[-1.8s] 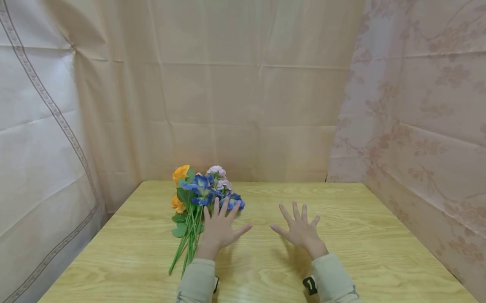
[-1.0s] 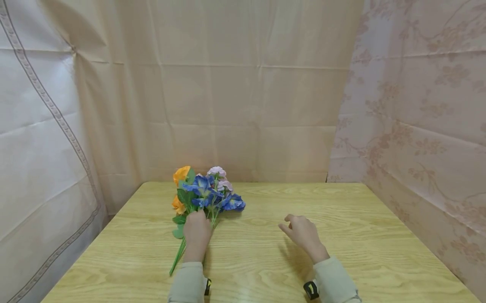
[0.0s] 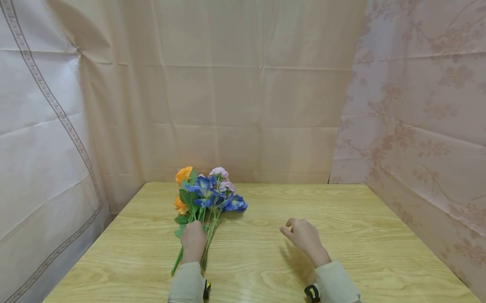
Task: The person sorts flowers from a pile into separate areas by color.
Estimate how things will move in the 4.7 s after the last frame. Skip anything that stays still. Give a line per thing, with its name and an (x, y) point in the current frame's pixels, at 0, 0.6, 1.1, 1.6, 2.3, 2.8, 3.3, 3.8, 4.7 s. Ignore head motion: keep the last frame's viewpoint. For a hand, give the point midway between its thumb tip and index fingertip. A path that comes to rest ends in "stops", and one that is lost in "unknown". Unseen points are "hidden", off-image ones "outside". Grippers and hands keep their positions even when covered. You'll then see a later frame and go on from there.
blue iris: (204, 191) (200, 184) (208, 174) (230, 170) (251, 177) (253, 181) (266, 181) (296, 181) (341, 188)
left hand: (201, 233) (198, 226) (208, 221) (233, 223) (256, 233) (259, 235) (258, 235) (256, 236) (256, 241)
right hand: (284, 228) (284, 230) (283, 233) (275, 234) (258, 246) (260, 248) (274, 242) (300, 235) (358, 233)

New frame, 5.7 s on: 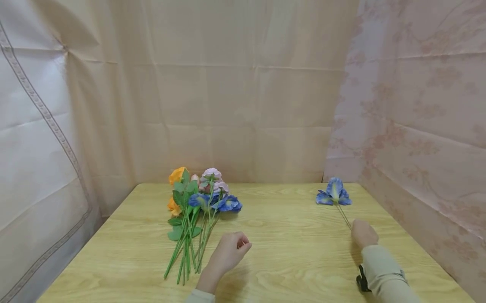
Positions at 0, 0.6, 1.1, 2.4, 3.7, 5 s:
light pink two-bloom flower stem: (213, 190) (213, 190) (213, 190) (213, 190) (213, 192) (223, 183)
left hand: (252, 246) (252, 247) (249, 245) (212, 235) (209, 238) (227, 231)

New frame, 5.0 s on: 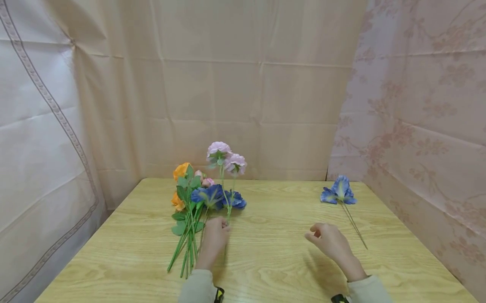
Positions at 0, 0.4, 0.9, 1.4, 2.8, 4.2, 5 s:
light pink two-bloom flower stem: (226, 179) (236, 178) (249, 178) (254, 185) (271, 190) (301, 206) (300, 206)
left hand: (229, 227) (240, 227) (255, 232) (267, 240) (275, 249) (272, 257) (257, 246)
right hand: (308, 233) (302, 236) (289, 242) (275, 246) (284, 247) (317, 245) (311, 239)

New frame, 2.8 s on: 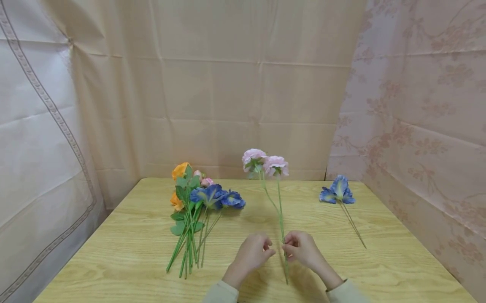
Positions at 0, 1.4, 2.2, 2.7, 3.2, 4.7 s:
light pink two-bloom flower stem: (270, 189) (300, 206) stops
left hand: (274, 249) (271, 256) (256, 246) (215, 225) (202, 226) (193, 213)
right hand: (283, 246) (316, 244) (310, 239) (308, 240) (306, 242) (303, 244)

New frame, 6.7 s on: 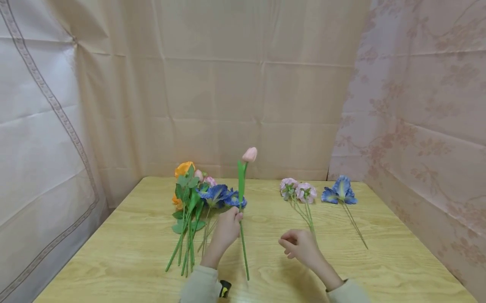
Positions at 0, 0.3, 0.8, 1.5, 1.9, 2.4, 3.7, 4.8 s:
pink tulip: (241, 202) (257, 211) (264, 215) (266, 220) (267, 223) stops
left hand: (242, 218) (258, 225) (266, 229) (267, 231) (267, 235) (267, 239) (206, 223) (203, 232)
right hand: (279, 242) (268, 251) (264, 256) (271, 251) (274, 249) (275, 251) (273, 252) (271, 254)

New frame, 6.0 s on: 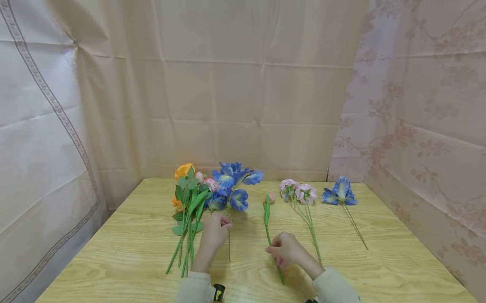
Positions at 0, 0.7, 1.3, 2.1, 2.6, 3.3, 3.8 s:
blue iris: (232, 185) (256, 192) (261, 194) (286, 180) (331, 176) (334, 198) hidden
left hand: (231, 224) (253, 235) (259, 238) (264, 238) (264, 239) stops
right hand: (269, 252) (257, 252) (257, 256) (286, 235) (329, 228) (346, 243) unknown

